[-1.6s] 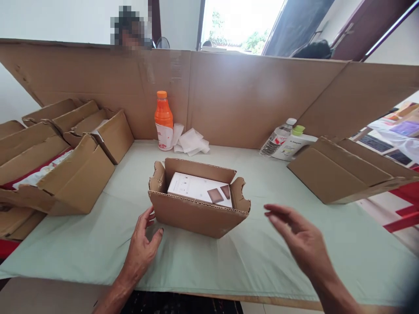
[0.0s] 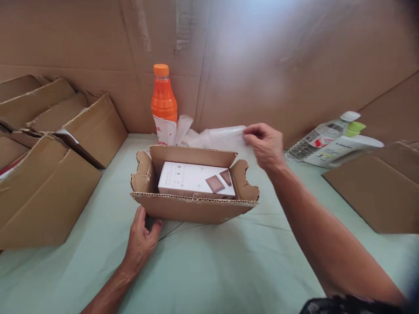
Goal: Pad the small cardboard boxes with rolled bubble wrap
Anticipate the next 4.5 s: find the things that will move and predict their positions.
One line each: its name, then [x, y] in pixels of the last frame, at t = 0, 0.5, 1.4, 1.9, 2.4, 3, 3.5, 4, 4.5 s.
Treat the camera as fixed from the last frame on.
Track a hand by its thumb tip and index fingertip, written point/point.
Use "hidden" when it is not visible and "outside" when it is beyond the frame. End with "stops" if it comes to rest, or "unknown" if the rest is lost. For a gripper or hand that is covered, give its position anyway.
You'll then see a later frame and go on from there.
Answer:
cardboard box with white carton inside: [193, 186] [184, 188] [193, 180] stops
bubble wrap sheet: [224, 138] [277, 232] [277, 232] [264, 265] outside [228, 294] [226, 295] [230, 286] [221, 302]
left hand: [160, 218]/[156, 211] [156, 220]/[152, 211] [155, 217]/[148, 197] [183, 289]/[191, 264] outside outside/[212, 297] outside/[211, 295] [208, 300]/[217, 273] outside
right hand: [243, 135]/[242, 133] [312, 237]/[303, 232] [291, 241]/[289, 225] [282, 300]/[281, 267] outside [255, 236]/[266, 204] [241, 197]/[247, 172] outside outside

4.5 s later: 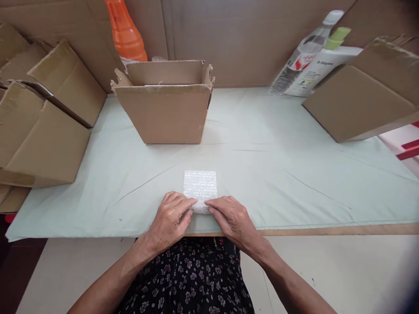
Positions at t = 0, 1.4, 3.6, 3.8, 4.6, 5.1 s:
cardboard box with white carton inside: [166, 103] [166, 103] [172, 144] [173, 144] [174, 136] [195, 129]
bubble wrap sheet: [200, 190] [203, 208] hidden [133, 132] [127, 140] [127, 140]
left hand: [189, 207]/[199, 200] [190, 200]/[199, 191] [120, 174]/[123, 169] [119, 174]/[125, 169] [117, 179]/[105, 161] [160, 166]/[148, 139]
right hand: [213, 207]/[202, 203] [207, 206]/[203, 191] unknown

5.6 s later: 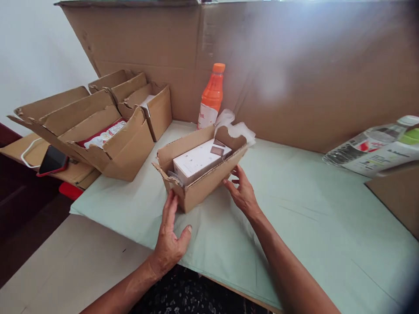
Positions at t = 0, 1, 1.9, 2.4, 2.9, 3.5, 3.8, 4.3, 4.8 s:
cardboard box with white carton inside: [200, 167] [176, 116] [171, 118] stops
cardboard box with red snack packets: [401, 194] [401, 194] [401, 194] [401, 194] outside [268, 202] [234, 176] [238, 187] [223, 175]
left hand: [186, 224]/[176, 196] [179, 156]/[172, 139] [196, 173]/[195, 167] [268, 266]/[275, 243] [254, 227]/[258, 207] [210, 213]/[206, 199] [202, 196]/[195, 185] [198, 202]/[196, 204] [199, 197]/[192, 192]
right hand: [223, 180]/[230, 163] [184, 150]/[185, 140] [213, 198]/[212, 188] unknown

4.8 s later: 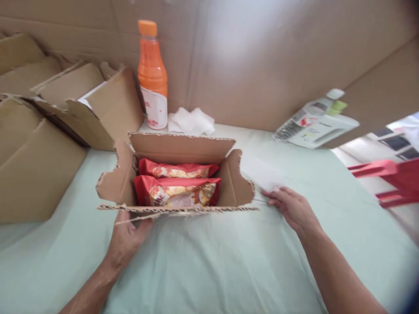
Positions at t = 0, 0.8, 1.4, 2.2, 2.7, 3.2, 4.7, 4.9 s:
cardboard box with red snack packets: [177, 179] [198, 153] [200, 129] stops
bubble wrap sheet: [260, 174] [283, 198] [283, 198] [218, 226] [211, 243] [199, 220] [196, 225] [195, 223]
left hand: [152, 213]/[144, 207] [165, 177]/[162, 162] [167, 156]/[155, 139] [185, 255]/[196, 246] [185, 272]/[192, 277] [189, 278]/[196, 260] [186, 245]/[192, 229] [183, 248]/[191, 231]
right hand: [274, 187]/[275, 185] [218, 175]/[220, 162] [216, 169]/[216, 156] [202, 266]/[191, 257] [225, 209]/[221, 197] [202, 191]/[200, 176] [209, 303]/[199, 281] [200, 274]/[190, 269]

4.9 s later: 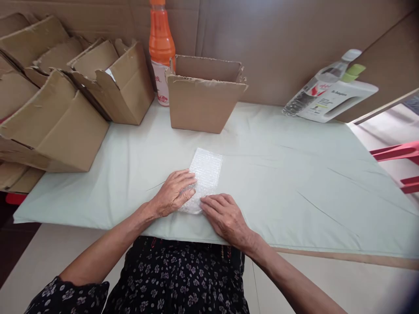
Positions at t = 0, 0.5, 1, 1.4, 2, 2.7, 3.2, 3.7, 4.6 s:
cardboard box with red snack packets: [204, 94] [204, 94] [204, 94] [204, 94] [204, 94] [204, 94] [204, 94] [210, 90] [184, 128]
bubble wrap sheet: [202, 179] [204, 172] [202, 175] [202, 176] [202, 183] [194, 185] [201, 174] [217, 158] [208, 115]
left hand: [192, 191]/[199, 182] [187, 182]/[192, 166] [189, 192]/[199, 183] [189, 182]/[194, 175] [192, 187]/[196, 177] [190, 191]/[192, 166] [184, 175]/[186, 158] [192, 91]/[197, 89] [160, 168]/[173, 167]
right hand: [206, 210]/[198, 208] [220, 193]/[214, 187] [212, 195]/[204, 194] [212, 194]/[207, 187] [214, 199]/[209, 191] [208, 194]/[204, 190] [201, 176]/[199, 176] [214, 170]/[212, 171] [214, 133]/[216, 140]

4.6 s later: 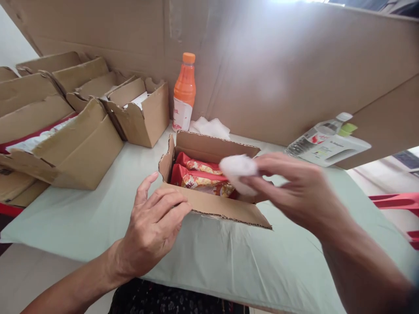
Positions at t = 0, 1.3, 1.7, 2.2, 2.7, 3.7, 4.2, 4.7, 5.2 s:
cardboard box with red snack packets: [213, 179] [237, 174] [134, 170] [109, 152] [103, 146] stops
bubble wrap sheet: [238, 173] hidden hidden [134, 141] [134, 141] [134, 141] [134, 141] [134, 141] [120, 135]
left hand: [177, 207]/[192, 209] [196, 191]/[189, 171] [120, 218]/[102, 197] [133, 213]/[119, 192] [129, 212]/[114, 194] [130, 211]/[115, 192] [127, 212]/[115, 195] [131, 214]/[126, 198] [113, 216]/[108, 196]
right hand: [233, 179]/[234, 184] [247, 203]/[247, 198] [173, 177]/[174, 164] [147, 180]/[143, 164] [144, 184]/[141, 174] [141, 189]/[136, 177] [143, 184]/[141, 178] [111, 109]/[115, 113] [109, 118]/[123, 117]

